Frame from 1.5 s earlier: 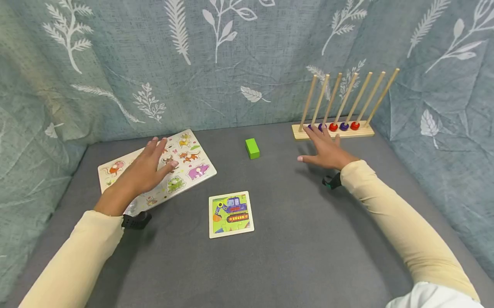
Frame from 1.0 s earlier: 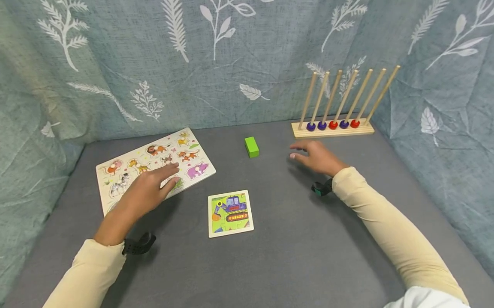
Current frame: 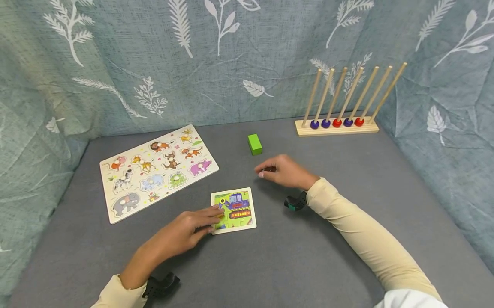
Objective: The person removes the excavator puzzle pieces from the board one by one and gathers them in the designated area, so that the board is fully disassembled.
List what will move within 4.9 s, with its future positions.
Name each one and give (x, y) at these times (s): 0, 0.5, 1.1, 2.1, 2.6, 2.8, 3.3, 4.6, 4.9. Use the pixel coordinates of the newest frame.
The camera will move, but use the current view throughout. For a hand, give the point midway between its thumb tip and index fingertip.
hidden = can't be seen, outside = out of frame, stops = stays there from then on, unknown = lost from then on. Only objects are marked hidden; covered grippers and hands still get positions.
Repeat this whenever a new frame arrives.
left hand: (209, 222) (220, 228) (222, 227) stops
right hand: (248, 173) (234, 183) (219, 191) (210, 193) stops

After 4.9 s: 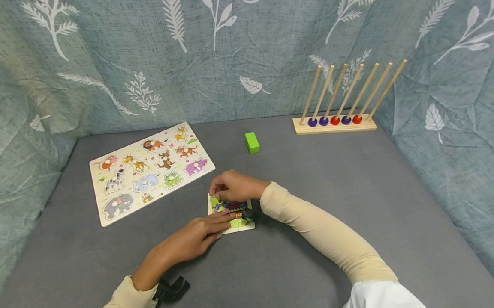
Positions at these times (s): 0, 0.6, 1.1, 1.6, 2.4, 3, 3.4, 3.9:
green jigsaw corner piece with excavator arm: (217, 202) (227, 196) (241, 189) (249, 180) (257, 181) (259, 182) stops
right hand: (206, 195) (216, 189) (229, 183) (238, 173) (245, 174) (247, 176) (244, 172) (231, 178)

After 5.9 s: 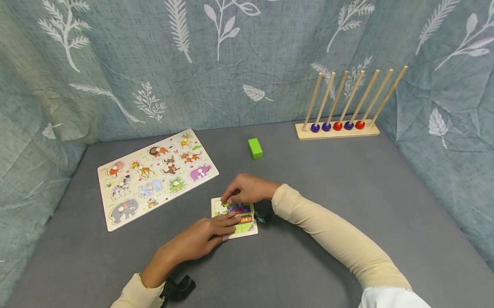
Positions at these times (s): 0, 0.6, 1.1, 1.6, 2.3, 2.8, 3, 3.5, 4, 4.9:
jigsaw edge piece with blue excavator cab: (232, 206) (232, 206) (231, 203) (230, 204) (231, 202) (235, 199) (238, 198) (243, 193) (250, 188) (268, 184)
right hand: (217, 201) (215, 200) (217, 195) (218, 197) (221, 197) (225, 194) (227, 192) (233, 188) (240, 183) (255, 181)

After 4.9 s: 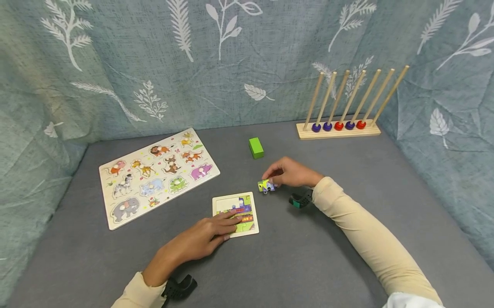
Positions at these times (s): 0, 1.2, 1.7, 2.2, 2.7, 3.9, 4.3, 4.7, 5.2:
right hand: (256, 180) (265, 177) (264, 178) (264, 178) (258, 176) (238, 192) (234, 196) (232, 197) (230, 201)

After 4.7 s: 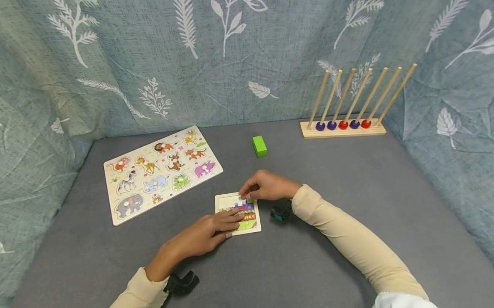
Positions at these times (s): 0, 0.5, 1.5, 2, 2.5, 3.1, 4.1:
green and blue jigsaw corner piece: (249, 200) (249, 200) (248, 197) (248, 199) (248, 200) (257, 194) (282, 179)
right hand: (235, 195) (233, 199) (234, 192) (235, 193) (234, 194) (243, 187) (268, 172)

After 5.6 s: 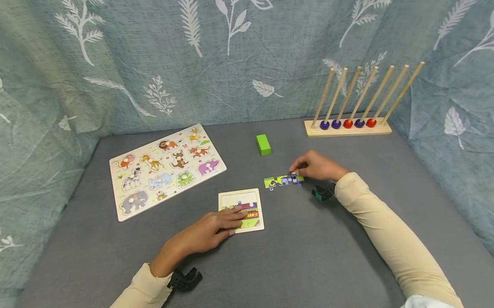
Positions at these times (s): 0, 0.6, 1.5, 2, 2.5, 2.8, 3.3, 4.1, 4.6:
left hand: (232, 223) (233, 223) (231, 228) (225, 231) stops
right hand: (283, 172) (281, 169) (253, 178) (240, 190) (229, 195) (225, 198) (223, 200) stops

